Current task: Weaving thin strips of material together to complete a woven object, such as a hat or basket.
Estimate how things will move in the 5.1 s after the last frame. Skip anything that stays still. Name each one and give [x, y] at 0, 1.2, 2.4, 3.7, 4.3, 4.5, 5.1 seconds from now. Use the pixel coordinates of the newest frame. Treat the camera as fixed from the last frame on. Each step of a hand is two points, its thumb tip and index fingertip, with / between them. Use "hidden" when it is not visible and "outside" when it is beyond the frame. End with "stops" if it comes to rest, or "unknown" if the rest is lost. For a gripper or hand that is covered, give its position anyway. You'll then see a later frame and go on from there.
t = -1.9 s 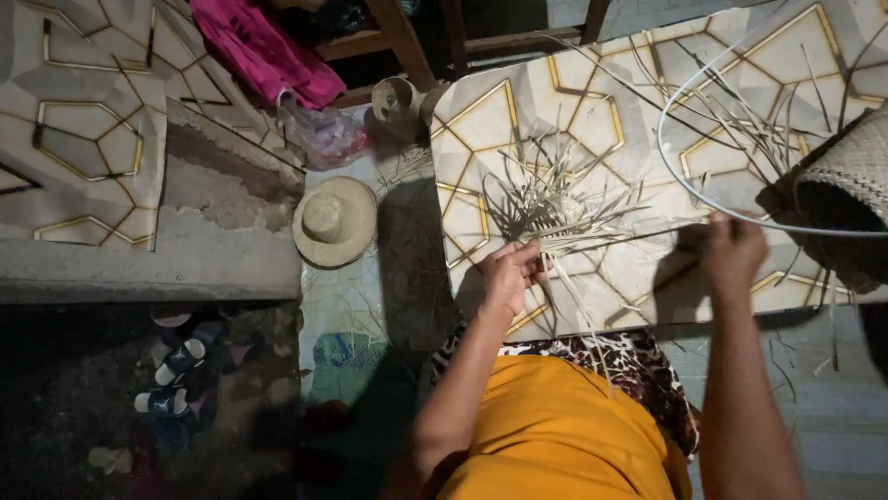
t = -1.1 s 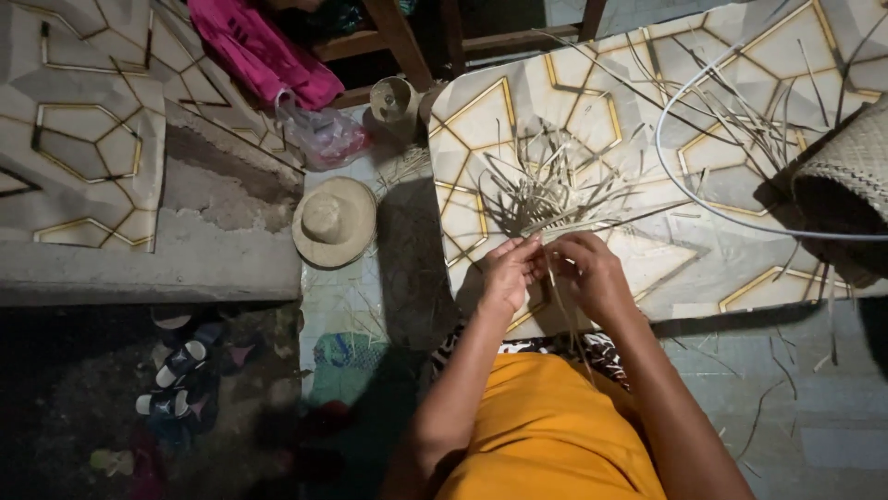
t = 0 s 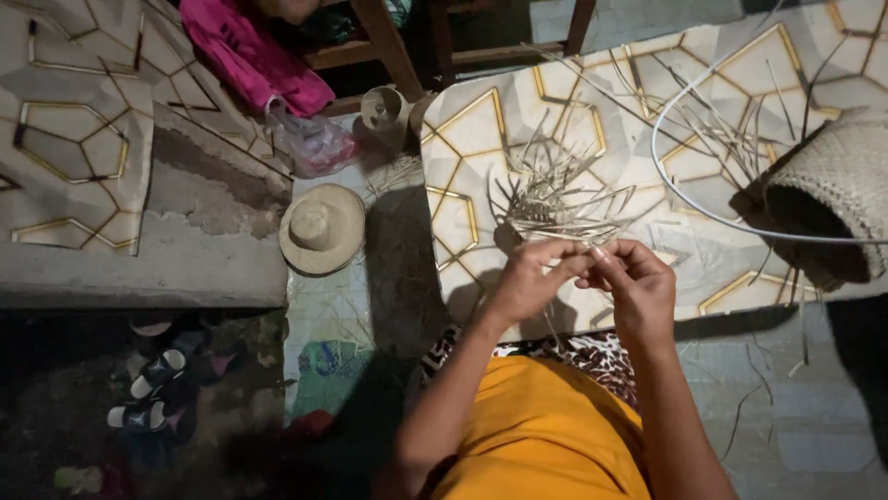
partly woven straw piece with loose strips: [547, 212] [541, 251] [540, 285] [548, 277] [546, 302] [548, 306] [521, 301]
left hand: [593, 263]/[595, 256] [591, 285]/[587, 293] [579, 296]/[582, 305] [600, 301]/[594, 308] [601, 327]/[597, 329] [616, 325]/[608, 336] [584, 228]/[591, 223]
right hand: [596, 249]/[599, 255] [604, 292]/[601, 295] [596, 303]/[594, 306] [599, 318]/[597, 322] [616, 329]/[627, 345] [664, 336]/[649, 342] [540, 275]/[540, 268]

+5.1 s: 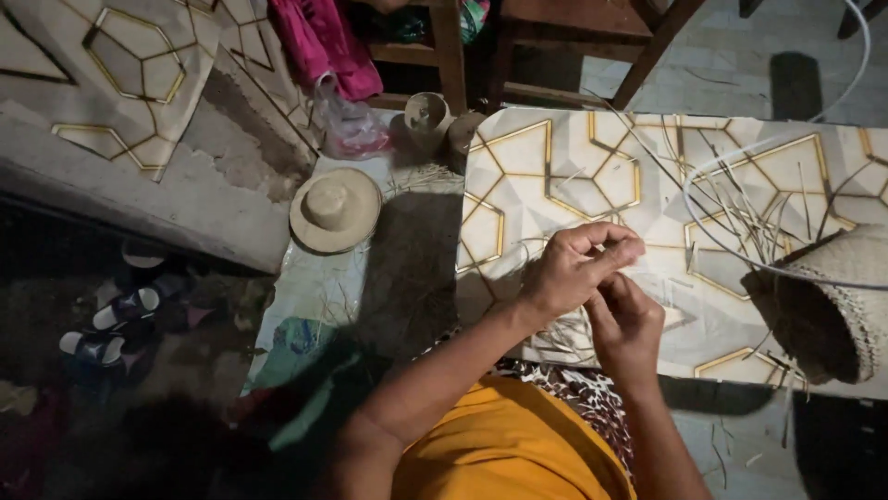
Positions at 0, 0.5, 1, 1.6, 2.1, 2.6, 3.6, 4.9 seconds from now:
partly woven straw piece with loose strips: [558, 306] [555, 292] [560, 290] [588, 241] stops
left hand: [641, 250]/[646, 248] [561, 243]/[563, 234] [574, 294]/[557, 309] [582, 274]/[584, 274] [584, 272]/[570, 296] [570, 275]/[560, 288] [574, 282]/[565, 293] [571, 288]/[563, 296]
right hand: [579, 287]/[581, 280] [576, 276]/[573, 276] [553, 324]/[554, 317] [606, 311]/[599, 308] [606, 307]/[595, 310] [600, 310]/[588, 318] [599, 305]/[585, 310] [597, 296]/[582, 299]

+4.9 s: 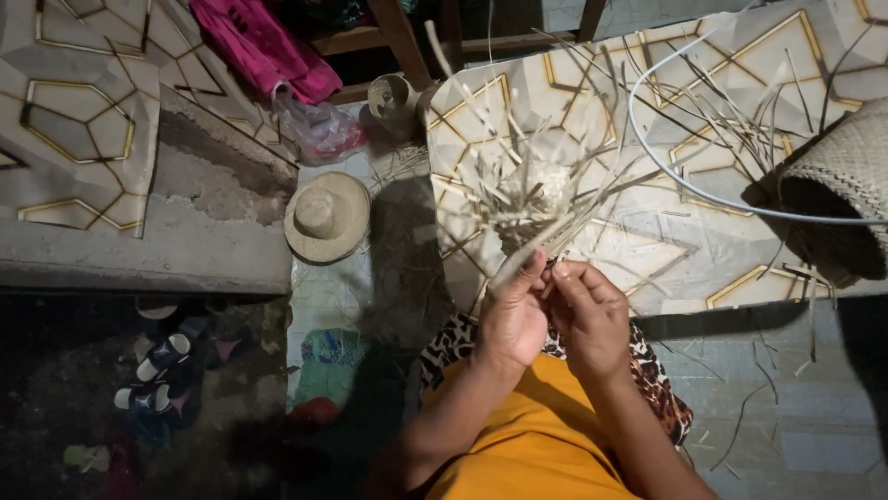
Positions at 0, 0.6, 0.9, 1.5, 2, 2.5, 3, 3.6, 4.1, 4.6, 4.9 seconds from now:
partly woven straw piece with loose strips: [541, 204] [536, 205] [537, 206] [534, 204] [533, 203] [518, 212] [511, 213] [511, 215] [515, 218] [511, 223] [508, 224]
left hand: [537, 262]/[531, 272] [537, 261]/[534, 271] [534, 259]/[531, 269] [546, 260]/[542, 268] [543, 254]/[540, 262] [536, 256]/[533, 261] [527, 251]/[529, 258] [529, 250]/[532, 260] [521, 249]/[534, 264] [531, 257]/[535, 272] [534, 259]/[538, 270]
right hand: [560, 267]/[546, 273] [560, 259]/[546, 267] [550, 261]/[541, 264] [558, 257]/[557, 259] [549, 259]/[543, 265] [545, 268]/[544, 285] [547, 266]/[541, 277] [555, 261]/[548, 272] [548, 275]/[541, 281] [551, 271]/[541, 298] [556, 265]/[545, 296]

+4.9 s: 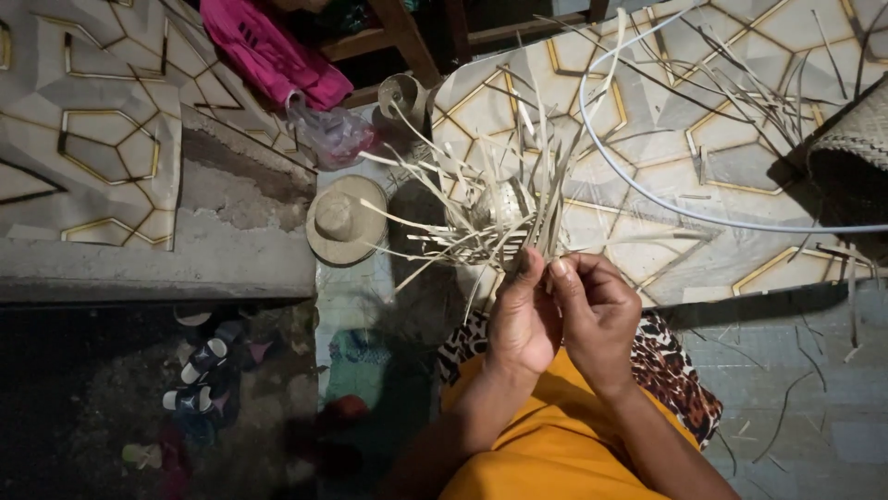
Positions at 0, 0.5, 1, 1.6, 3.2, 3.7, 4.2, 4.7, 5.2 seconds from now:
partly woven straw piece with loose strips: [506, 218] [506, 214] [536, 228] [554, 232] [543, 195] stops
left hand: [537, 252]/[542, 262] [528, 245]/[529, 247] [557, 267]/[550, 261] [559, 266]/[565, 260] [547, 227]/[531, 254] [550, 224]/[528, 240] [551, 221]/[529, 238] [553, 227]/[532, 243] [555, 235]/[537, 249]
right hand: [556, 257]/[547, 289] [559, 270]/[559, 270] [570, 257]/[576, 260] [676, 210]/[684, 208] [582, 265]/[575, 264] [581, 257]/[573, 260] [574, 255]/[564, 260] [580, 258]/[570, 262] [575, 256]/[568, 256]

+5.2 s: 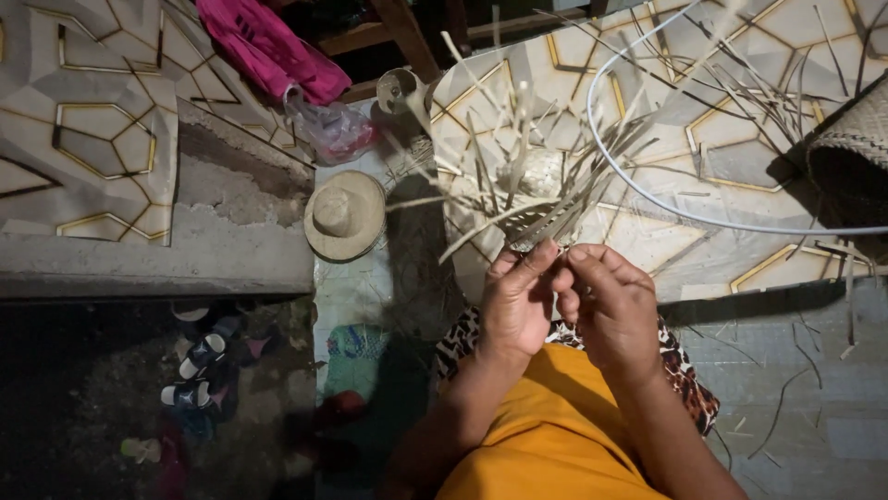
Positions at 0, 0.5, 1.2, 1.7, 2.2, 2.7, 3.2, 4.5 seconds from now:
partly woven straw piece with loose strips: [541, 194] [543, 195] [527, 203] [534, 199] [534, 201] [533, 198] [533, 204] [532, 211]
left hand: [554, 236]/[536, 250] [557, 243]/[539, 256] [556, 251]/[542, 264] [553, 255]/[538, 266] [555, 259]/[544, 270] [549, 256]/[539, 267] [552, 256]/[543, 267] [553, 265]/[548, 278]

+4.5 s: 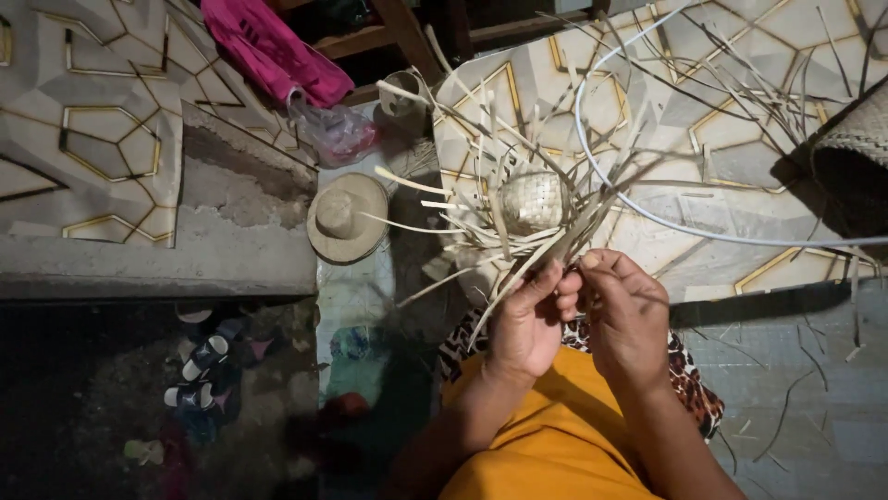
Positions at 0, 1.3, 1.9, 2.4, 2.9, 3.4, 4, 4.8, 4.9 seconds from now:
partly woven straw piece with loose strips: [534, 212] [533, 206] [563, 219] [569, 224] [570, 224] [552, 209] [537, 204] stops
left hand: [555, 266]/[550, 279] [547, 253]/[547, 266] [554, 251]/[545, 249] [560, 257]/[548, 250] [563, 257]/[551, 249] [553, 248]/[540, 246] [554, 240]/[538, 235] [555, 240]/[537, 241] [558, 242]/[543, 245]
right hand: [588, 261]/[584, 264] [589, 264]/[593, 251] [572, 253]/[574, 249] [573, 250]/[570, 250] [575, 250]/[575, 252] [635, 270]/[622, 281] [554, 260]/[558, 263] [629, 324]/[616, 312] [586, 288]/[576, 262]

